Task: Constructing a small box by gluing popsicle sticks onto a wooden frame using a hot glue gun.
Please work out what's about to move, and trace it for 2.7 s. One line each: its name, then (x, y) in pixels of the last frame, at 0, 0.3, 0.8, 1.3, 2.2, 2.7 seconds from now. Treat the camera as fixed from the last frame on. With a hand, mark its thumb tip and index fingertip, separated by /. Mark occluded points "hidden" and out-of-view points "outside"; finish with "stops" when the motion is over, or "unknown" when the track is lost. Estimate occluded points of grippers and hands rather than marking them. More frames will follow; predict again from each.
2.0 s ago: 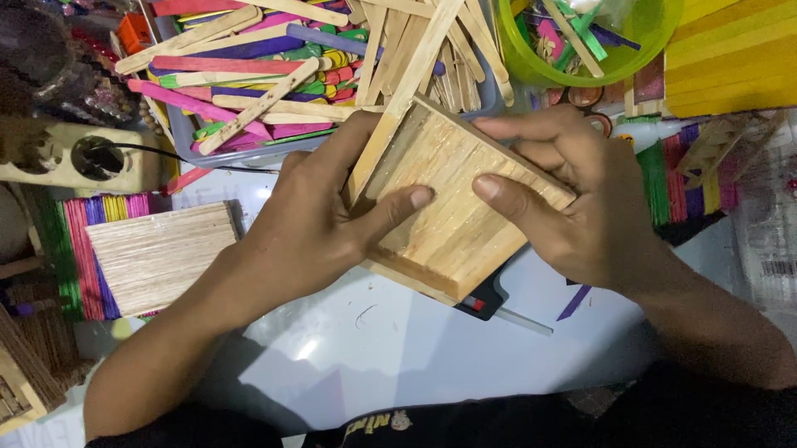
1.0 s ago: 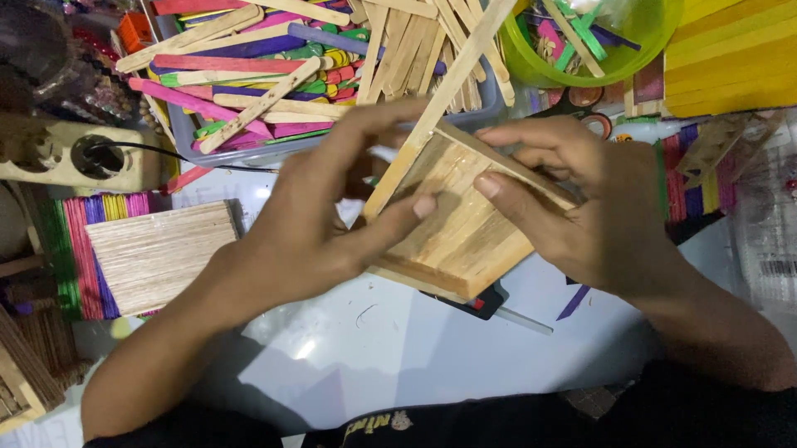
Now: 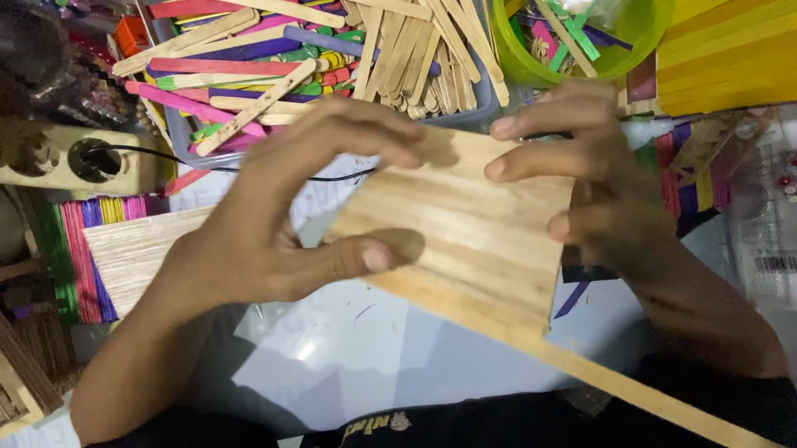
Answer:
wooden popsicle-stick box with a protruding stick: (463, 230) (452, 230) (426, 208) (421, 192) (402, 147) (407, 123)
left hand: (405, 257)/(415, 160) (403, 317)/(448, 163) (395, 298)/(416, 169) (404, 280)/(410, 153) (401, 255)/(395, 119) (420, 239)/(396, 94)
right hand: (547, 227)/(533, 219) (544, 232)/(526, 157) (537, 130)/(541, 116) (513, 226)/(516, 88) (480, 246)/(501, 222) (625, 183)/(619, 111)

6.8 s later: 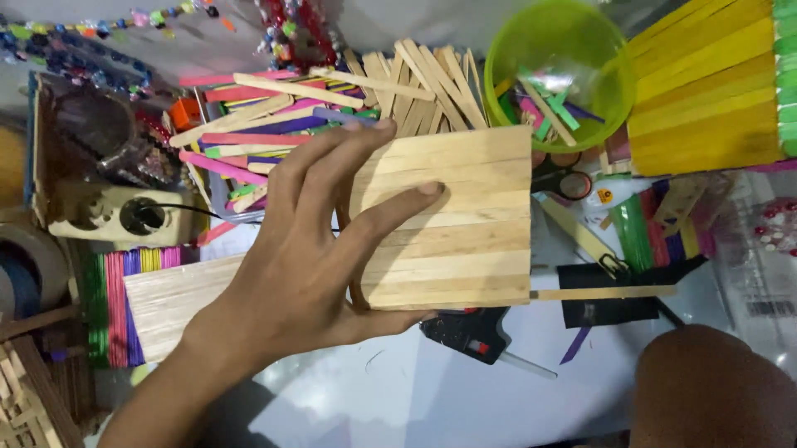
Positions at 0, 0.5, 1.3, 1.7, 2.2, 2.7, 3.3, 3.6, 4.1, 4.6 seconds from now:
wooden popsicle-stick box with a protruding stick: (442, 219) (416, 214) (406, 193) (416, 208) (403, 203) (393, 182) (390, 168) (402, 175) (431, 216) (447, 212)
left hand: (435, 315)/(431, 190) (424, 310)/(402, 179) (415, 297)/(380, 153) (417, 312)/(390, 157) (412, 298)/(387, 160) (397, 286)/(369, 146) (405, 276)/(366, 140) (416, 276)/(387, 153) (427, 310)/(430, 198) (446, 304)/(431, 205)

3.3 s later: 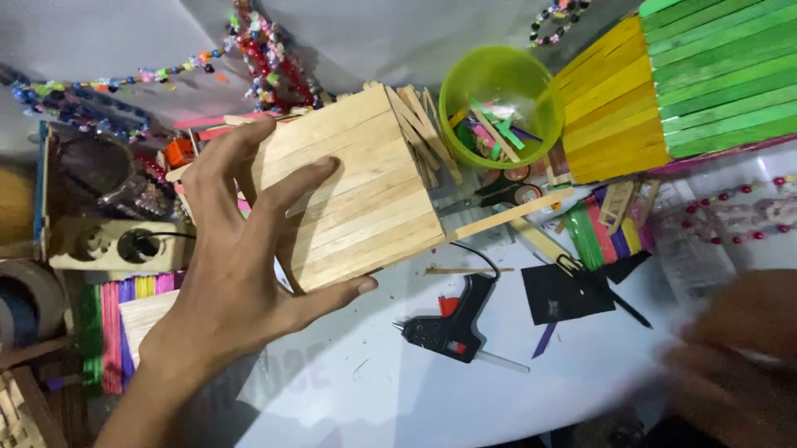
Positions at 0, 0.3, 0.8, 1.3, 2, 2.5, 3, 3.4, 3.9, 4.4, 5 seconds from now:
wooden popsicle-stick box with a protruding stick: (349, 189) (359, 194) (387, 227) (401, 223) (400, 224) (385, 201) (419, 219) (420, 225) (452, 246) (434, 241) (409, 235)
left hand: (369, 280)/(326, 167) (378, 279)/(345, 177) (391, 310)/(386, 212) (409, 304)/(389, 218) (413, 296)/(389, 217) (382, 295)/(358, 190) (403, 329)/(370, 217) (411, 339)/(371, 235) (441, 336)/(414, 233) (451, 325)/(449, 207) (443, 310)/(441, 234)
right hand: (666, 380)/(629, 333) (555, 338)/(544, 337) (445, 261)/(435, 268) (428, 277)/(424, 276) (440, 268)/(441, 268) (666, 275)/(649, 223) (527, 342)/(526, 309) (486, 335)/(472, 330) (488, 303)/(483, 311) (488, 327)/(473, 310) (507, 342)/(483, 328)

